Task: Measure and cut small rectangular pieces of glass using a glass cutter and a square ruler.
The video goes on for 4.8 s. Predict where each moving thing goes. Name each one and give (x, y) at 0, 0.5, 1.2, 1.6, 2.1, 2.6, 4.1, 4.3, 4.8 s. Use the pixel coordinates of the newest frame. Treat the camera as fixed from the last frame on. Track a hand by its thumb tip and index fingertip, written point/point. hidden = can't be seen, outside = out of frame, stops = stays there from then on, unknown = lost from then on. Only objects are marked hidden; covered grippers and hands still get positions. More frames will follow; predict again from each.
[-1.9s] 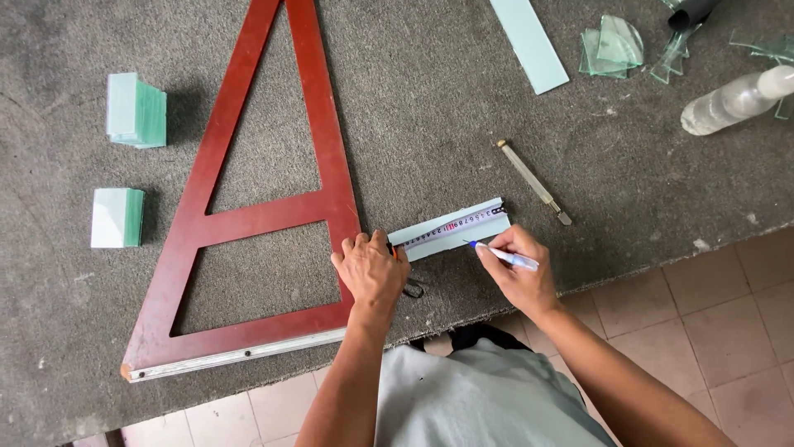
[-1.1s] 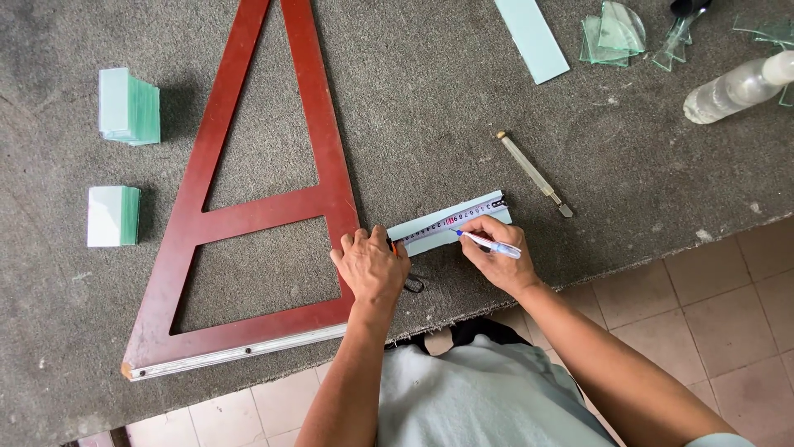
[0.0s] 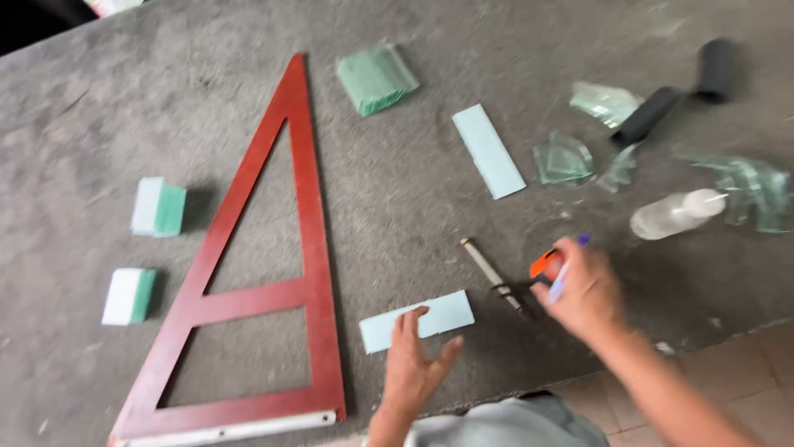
red triangular square ruler: (251, 302) (248, 302) (295, 292) (294, 282) (289, 269) (285, 268) stops
orange tape measure: (551, 266) (587, 249) stops
blue and white marker pen: (564, 271) (515, 193) stops
pen-shaped glass cutter: (494, 276) (494, 276) (451, 288) (425, 339) (416, 336) (418, 333) (444, 337) (417, 343) (399, 350)
left hand: (455, 348)/(422, 312) (278, 442)/(255, 394) (348, 416)/(324, 377) (345, 405)/(321, 367) (345, 387)/(312, 350) (374, 369)/(348, 336) (366, 370)/(350, 330) stops
right hand: (541, 292)/(558, 246) (533, 277)/(528, 245) (450, 311)/(462, 311) (412, 361)/(410, 366) (396, 356)/(397, 365) (393, 349)/(396, 364) (411, 327)/(412, 336) (387, 331)/(389, 333) (374, 332)/(382, 343)

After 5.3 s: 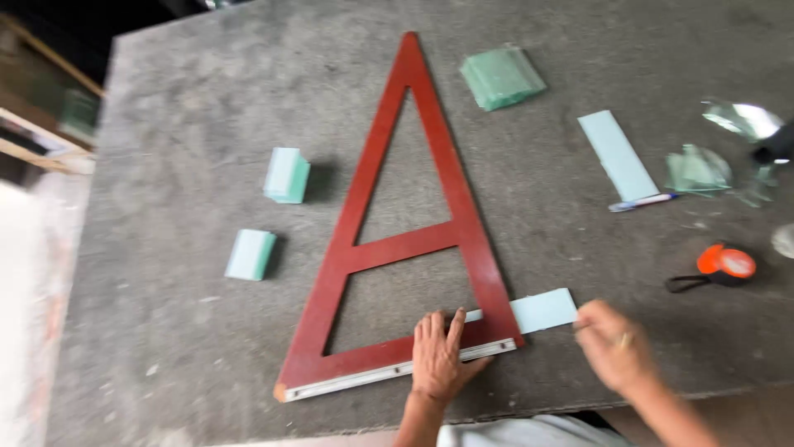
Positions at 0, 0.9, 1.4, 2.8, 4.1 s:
red triangular square ruler: (404, 245) (374, 267) stops
pen-shaped glass cutter: (604, 333) (607, 254) stops
pale blue glass strip: (519, 315) (544, 327) (617, 369) (645, 306) (253, 241)
left hand: (486, 357)/(462, 311) (535, 380)/(510, 325) (608, 384)/(605, 352) (678, 297)/(666, 292) (260, 259)/(238, 251)
right hand: (580, 331)/(578, 330) (593, 334)/(578, 319) (640, 375)/(650, 351) (699, 283)/(639, 266) (515, 362)/(524, 311)

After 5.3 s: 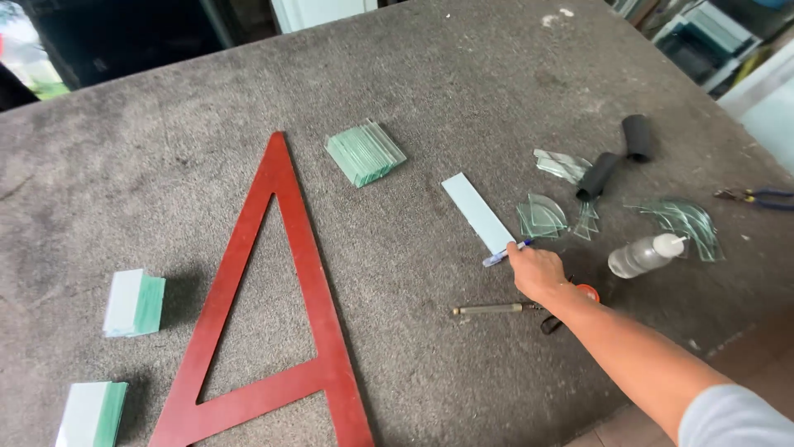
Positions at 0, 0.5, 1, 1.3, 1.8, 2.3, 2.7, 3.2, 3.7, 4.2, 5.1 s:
orange tape measure: (586, 296) (586, 296) (586, 296) (586, 296) (581, 304) outside outside (390, 412) (398, 399) stops
blue and white marker pen: (506, 253) (509, 227) (485, 307) (535, 318) (600, 295) (541, 411) (556, 398) (522, 329) (516, 332) (504, 380) (496, 375)
pale blue glass strip: (479, 214) (479, 214) (450, 329) (460, 368) stops
right hand: (525, 264)/(515, 247) (500, 249)/(510, 235) (500, 333)/(488, 317) (533, 341)/(533, 327) (579, 321)/(593, 290) (530, 446)/(536, 426) (534, 434)/(545, 416) (501, 344)/(513, 334) (495, 349)/(504, 330) (485, 389)/(484, 379) (474, 381)/(471, 377)

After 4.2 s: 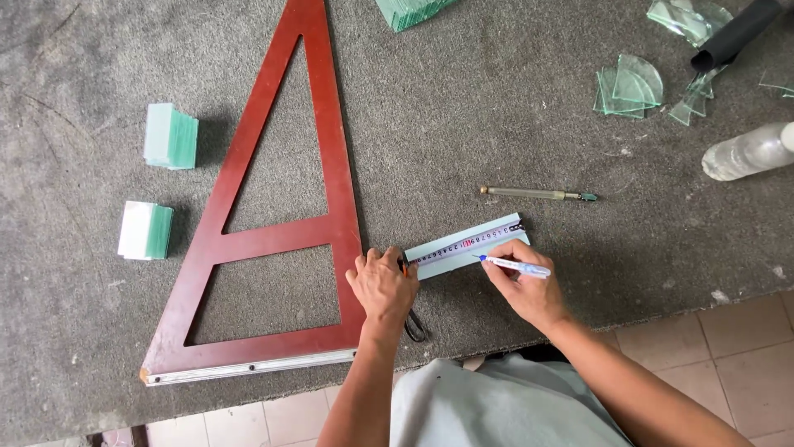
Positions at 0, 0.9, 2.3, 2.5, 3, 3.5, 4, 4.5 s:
orange tape measure: (404, 264) (402, 266) (400, 266) (402, 264) (504, 282) (641, 194) (656, 196) (656, 196)
blue and white marker pen: (514, 264) (506, 259) (494, 214) (498, 211) (563, 291) (655, 192) (613, 169) (613, 169)
pen-shaped glass cutter: (537, 194) (537, 194) (537, 194) (537, 194) (537, 194) (537, 194) (537, 194) (512, 227)
pale blue glass strip: (466, 246) (466, 246) (466, 246) (466, 246) (466, 246) (465, 245) (454, 258) (451, 255)
left hand: (411, 268)/(399, 262) (410, 268)/(400, 262) (408, 269)/(399, 262) (409, 268)/(400, 263) (484, 244)/(497, 266) (454, 281)/(436, 237) (414, 292)/(408, 259) (312, 374)/(287, 332)
right hand: (488, 267)/(490, 258) (479, 258)/(476, 254) (469, 230)/(469, 230) (469, 222)/(467, 224) (534, 291)/(542, 259) (626, 206)/(655, 167) (579, 194)/(565, 159) (515, 241)/(522, 246)

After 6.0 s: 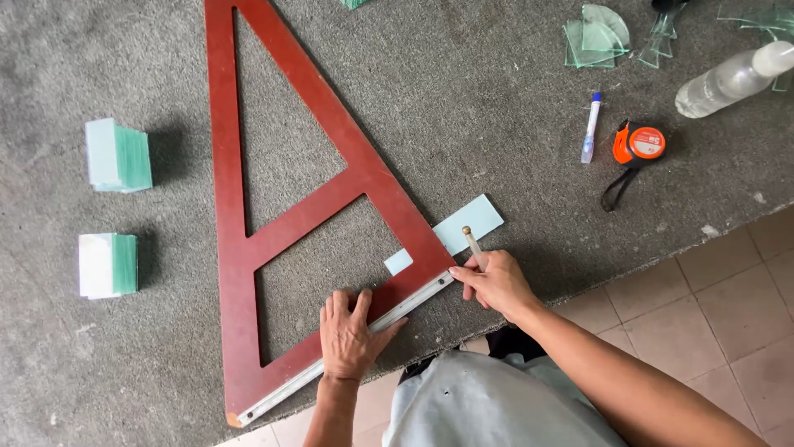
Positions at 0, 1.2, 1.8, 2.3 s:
red triangular square ruler: (304, 217) (295, 212) (289, 212) (283, 211)
pen-shaped glass cutter: (478, 253) (518, 254) (482, 243) (455, 256)
left hand: (405, 320)/(368, 291) (430, 293)/(399, 256) (424, 291)/(397, 257) (418, 290)/(390, 257)
right hand: (455, 273)/(462, 284) (487, 241)/(473, 259) (460, 247)/(452, 238) (432, 245)/(444, 251)

